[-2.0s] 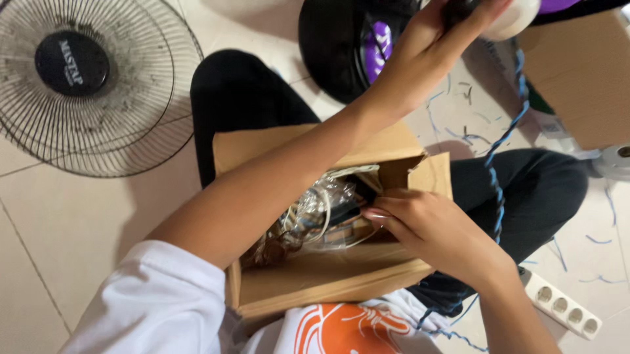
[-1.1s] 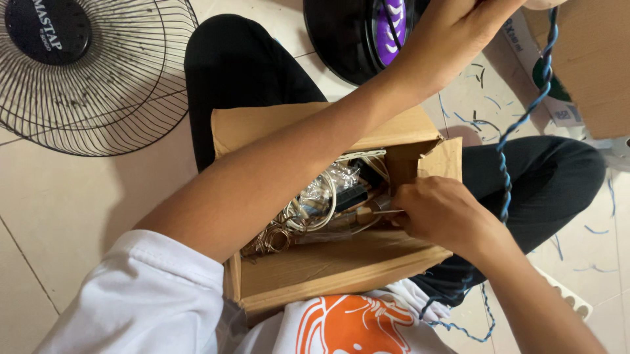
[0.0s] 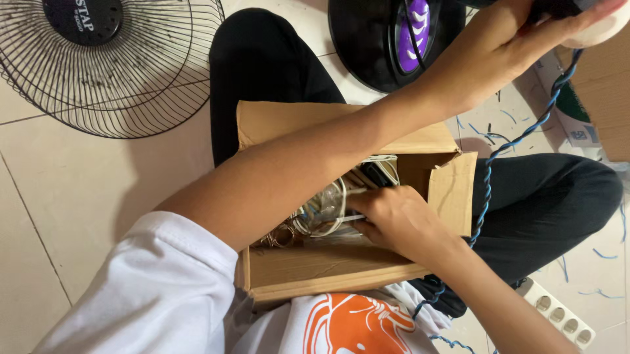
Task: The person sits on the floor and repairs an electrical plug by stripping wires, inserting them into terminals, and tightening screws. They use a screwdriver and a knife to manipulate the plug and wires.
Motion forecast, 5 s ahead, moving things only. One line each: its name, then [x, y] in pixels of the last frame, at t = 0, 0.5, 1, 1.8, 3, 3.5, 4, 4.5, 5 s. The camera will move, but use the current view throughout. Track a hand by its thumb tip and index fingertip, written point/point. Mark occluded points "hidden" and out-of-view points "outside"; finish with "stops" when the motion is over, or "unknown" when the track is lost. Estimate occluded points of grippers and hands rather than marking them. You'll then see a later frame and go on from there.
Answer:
white plug cover: [595, 29] [584, 25] [588, 20] [592, 39] [590, 60] hidden hidden hidden hidden
black two-pin fan plug: [551, 8] hidden hidden [546, 14] [558, 26] hidden hidden hidden hidden
twisted blue and black wire: [489, 167] [513, 172] [510, 171] [496, 168] [509, 191] [510, 193] [520, 188] [510, 185] [514, 185]
small black-handled screwdriver: [354, 217] [418, 190] [411, 186] [377, 225] [411, 206] [421, 203] [379, 213] hidden hidden
small clear plastic bag: [327, 205] [388, 191] [348, 213] [348, 213] [348, 213] [348, 213] [339, 213] [360, 175] [360, 175]
left hand: [571, 29]/[557, 40] [574, 12]/[561, 19] [564, 11]/[556, 30] [581, 46]/[587, 34] [591, 62]/[594, 16] [578, 59]/[586, 25] [580, 41]/[568, 38] [566, 40]/outside [568, 39]/[568, 20]
right hand: [356, 225]/[346, 200] [395, 206]/[399, 185] [382, 202]/[379, 156] [386, 227]/[382, 222] [394, 231]/[389, 225] [391, 221]/[391, 223] [376, 239]/[344, 210] [389, 215]/[346, 199] [391, 216]/[328, 203]

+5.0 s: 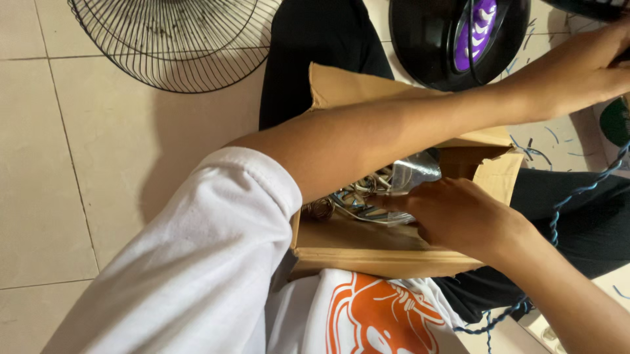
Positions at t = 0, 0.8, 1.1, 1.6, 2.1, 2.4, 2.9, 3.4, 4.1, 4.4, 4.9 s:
black two-pin fan plug: hidden hidden hidden outside outside [629, 57] [629, 56] outside outside [629, 56] [610, 74]
twisted blue and black wire: [556, 210] [554, 211] [554, 211] [554, 213] [559, 214] [554, 215] [556, 214] [582, 224] outside outside outside
small black-handled screwdriver: hidden [388, 217] hidden hidden hidden hidden hidden hidden outside outside outside
right hand: [432, 219]/[368, 196] [394, 225]/[374, 222] [380, 217]/[375, 213] [389, 214]/[386, 214] [384, 213]/[376, 210] [391, 214]/[371, 209] [397, 212]/[400, 214] [393, 218]/[364, 208] outside outside/[625, 160] outside/[606, 154]

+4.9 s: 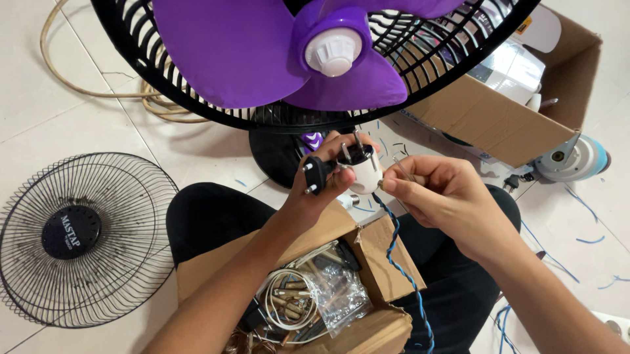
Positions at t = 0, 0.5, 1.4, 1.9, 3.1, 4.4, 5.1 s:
white plug cover: [363, 172] [368, 172] [392, 189] [385, 206] [407, 208] [400, 202] [393, 199]
black two-pin fan plug: [315, 174] [317, 174] [362, 194] [406, 197] [365, 205] [371, 204] [362, 199]
black plug insert with metal pins: [354, 152] [355, 150] [387, 170] hidden [395, 187] [393, 185] [385, 182]
twisted blue and black wire: [402, 270] [417, 274] [418, 285] [411, 305] [460, 299] [442, 294] [441, 298]
small black-handled screwdriver: [413, 179] [424, 176] [419, 202] hidden [471, 227] [527, 212] [527, 247]
left hand: [357, 175]/[373, 150] [351, 167]/[374, 147] [403, 197]/[386, 168] [411, 213]/[397, 193] [412, 201]/[409, 187] [406, 198]/[409, 183] [398, 193]/[404, 180]
right hand: [392, 180]/[385, 190] [403, 179]/[407, 187] [435, 179]/[422, 184] [400, 197]/[389, 193] [438, 230]/[436, 215] [509, 210]/[515, 209] [508, 238]/[509, 240]

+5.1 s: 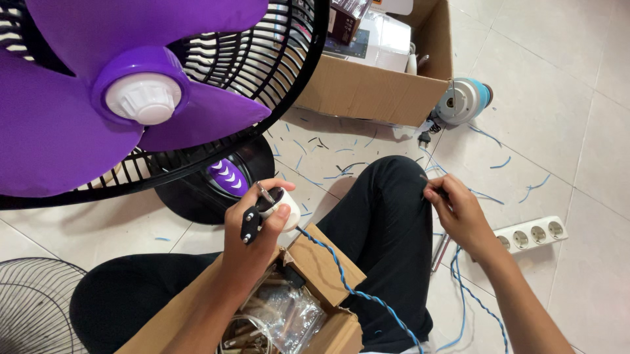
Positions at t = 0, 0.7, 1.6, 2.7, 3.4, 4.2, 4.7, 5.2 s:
white plug cover: [283, 211] [283, 210] [284, 210] [327, 242] [359, 308] hidden hidden hidden
black two-pin fan plug: [251, 224] [250, 223] [249, 216] [237, 226] [186, 224] [191, 215] [203, 214] [222, 214]
black plug insert with metal pins: [270, 198] [269, 196] [270, 197] [263, 201] [228, 213] [234, 205] [247, 210] [267, 216]
twisted blue and black wire: [354, 292] [353, 289] [346, 308] [347, 289] [288, 273] [308, 266] [305, 272] [311, 282]
small black-handled screwdriver: [444, 195] [445, 199] [331, 228] [343, 224] hidden hidden hidden [330, 243]
left hand: [284, 204]/[290, 187] [283, 204]/[288, 187] [293, 204]/[296, 200] [266, 196]/[291, 191] [200, 190]/[256, 217] [206, 187]/[248, 210] [224, 189]/[261, 219] [245, 193]/[278, 222]
right hand: [426, 193]/[428, 194] [423, 199]/[430, 197] [318, 236]/[316, 249] [325, 249]/[327, 245] [378, 298]/[374, 304] [428, 285]/[411, 286] [362, 279]/[336, 287] [332, 250]/[324, 237]

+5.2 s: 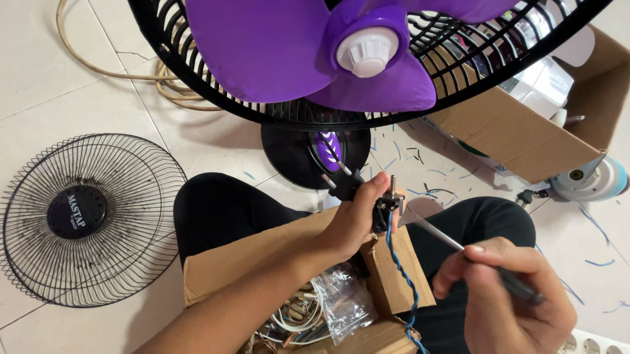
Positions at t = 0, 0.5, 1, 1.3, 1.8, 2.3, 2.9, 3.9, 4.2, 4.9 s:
black two-pin fan plug: [345, 184] [345, 186] [346, 188] [345, 187] [347, 188] [347, 189] [347, 188] [355, 192] [356, 189] [350, 188]
small black-handled screwdriver: [477, 259] [440, 260] [456, 247] [448, 239] [449, 233] [446, 220] [437, 211] [446, 208] [450, 200] [439, 201]
left hand: [380, 175]/[393, 214] [378, 171]/[396, 211] [382, 174]/[393, 216] [380, 174]/[391, 217] [382, 177]/[392, 212] [383, 177]/[394, 215] [379, 175]/[389, 202] [382, 181]/[386, 220] [382, 181]/[393, 215] [382, 174]/[390, 213]
right hand: [478, 266]/[472, 251] [448, 264]/[449, 262] [467, 259]/[482, 255] [454, 245]/[470, 237] [450, 238]/[483, 226] [454, 230]/[507, 220] [454, 209]/[497, 210] [456, 208]/[479, 209] [463, 202]/[484, 190] [464, 204]/[477, 194]

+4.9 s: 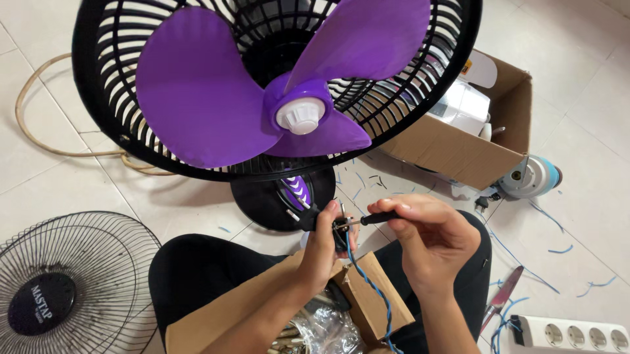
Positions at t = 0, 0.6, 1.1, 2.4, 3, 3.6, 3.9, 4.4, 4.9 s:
left hand: [334, 201]/[347, 235] [329, 201]/[349, 227] [329, 200]/[350, 230] [329, 202]/[349, 226] stops
right hand: [393, 217]/[400, 207] [391, 220]/[406, 216] [382, 229]/[400, 216] [389, 216]/[397, 205] [391, 212]/[402, 204] [389, 212]/[403, 203] [377, 223]/[394, 213] stops

